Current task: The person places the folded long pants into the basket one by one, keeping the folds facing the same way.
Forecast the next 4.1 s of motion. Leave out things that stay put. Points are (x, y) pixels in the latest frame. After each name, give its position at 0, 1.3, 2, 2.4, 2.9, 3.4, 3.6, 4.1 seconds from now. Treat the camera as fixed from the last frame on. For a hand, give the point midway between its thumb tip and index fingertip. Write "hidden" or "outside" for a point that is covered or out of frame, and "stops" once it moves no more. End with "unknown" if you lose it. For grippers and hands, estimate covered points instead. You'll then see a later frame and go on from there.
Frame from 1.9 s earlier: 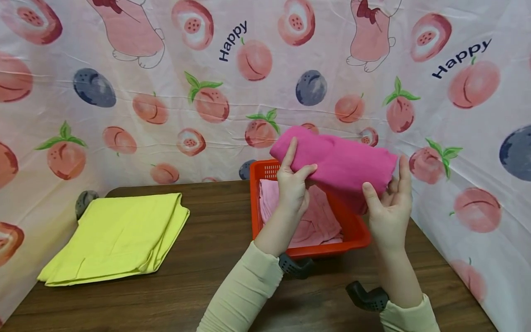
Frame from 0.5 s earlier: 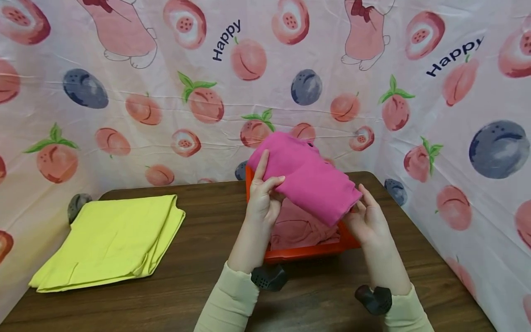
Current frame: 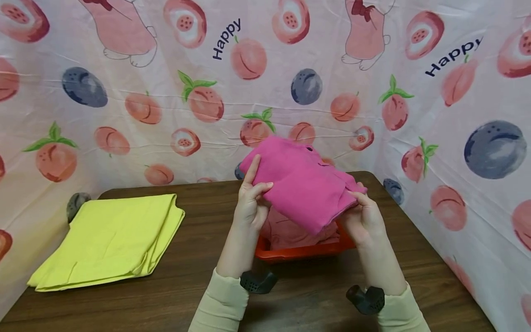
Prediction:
folded hot pink pants: (303, 184) (303, 195) (318, 183) (323, 182) (325, 175) (321, 180) (314, 184) (294, 182)
left hand: (257, 168) (243, 174) (237, 166) (239, 163) (236, 166) (248, 163) (251, 164) (244, 173)
right hand: (340, 182) (344, 176) (355, 176) (360, 176) (357, 183) (328, 195) (314, 200) (299, 196)

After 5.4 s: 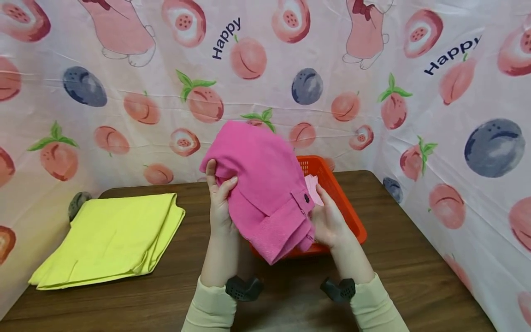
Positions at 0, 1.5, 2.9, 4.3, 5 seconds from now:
folded hot pink pants: (263, 185) (276, 205) (296, 202) (299, 200) (295, 201)
left hand: (219, 166) (232, 166) (247, 181) (255, 184) (258, 187)
right hand: (294, 187) (309, 183) (333, 174) (318, 182) (313, 188)

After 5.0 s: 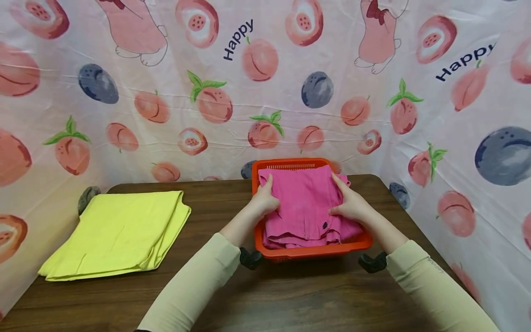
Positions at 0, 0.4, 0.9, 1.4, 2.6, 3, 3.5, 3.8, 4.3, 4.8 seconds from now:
left hand: (265, 189) (266, 189) (268, 203) (276, 215) (275, 228) (275, 227) (278, 221) (281, 203) (287, 191) (284, 195)
right hand: (320, 192) (317, 195) (316, 203) (312, 215) (321, 231) (320, 232) (318, 223) (313, 204) (301, 184) (292, 191)

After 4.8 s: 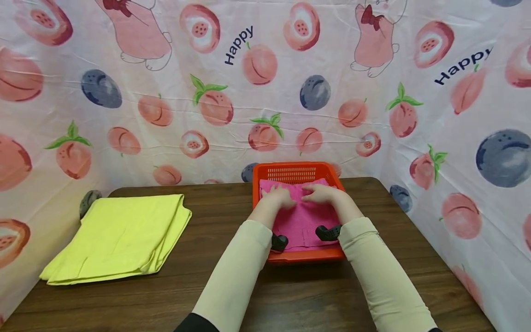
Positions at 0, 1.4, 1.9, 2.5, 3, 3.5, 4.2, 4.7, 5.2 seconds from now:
right hand: (292, 193) (294, 202) (296, 200) (303, 205) (311, 222) (313, 230) (315, 231) unknown

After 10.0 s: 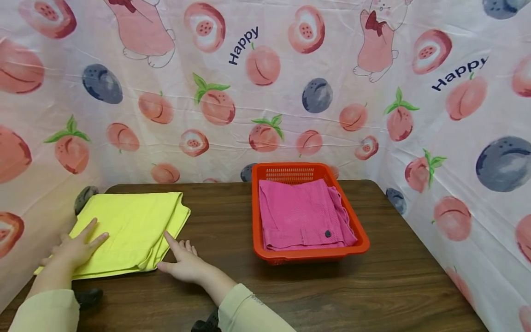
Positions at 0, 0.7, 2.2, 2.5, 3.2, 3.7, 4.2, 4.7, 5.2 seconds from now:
folded yellow pants: (118, 234) (122, 236) (130, 247) (131, 251) (134, 254) (136, 253) (140, 244) (149, 232) (159, 224)
right hand: (152, 245) (161, 230) (168, 229) (163, 233) (163, 240) (163, 244) (169, 237) (180, 227) (191, 218)

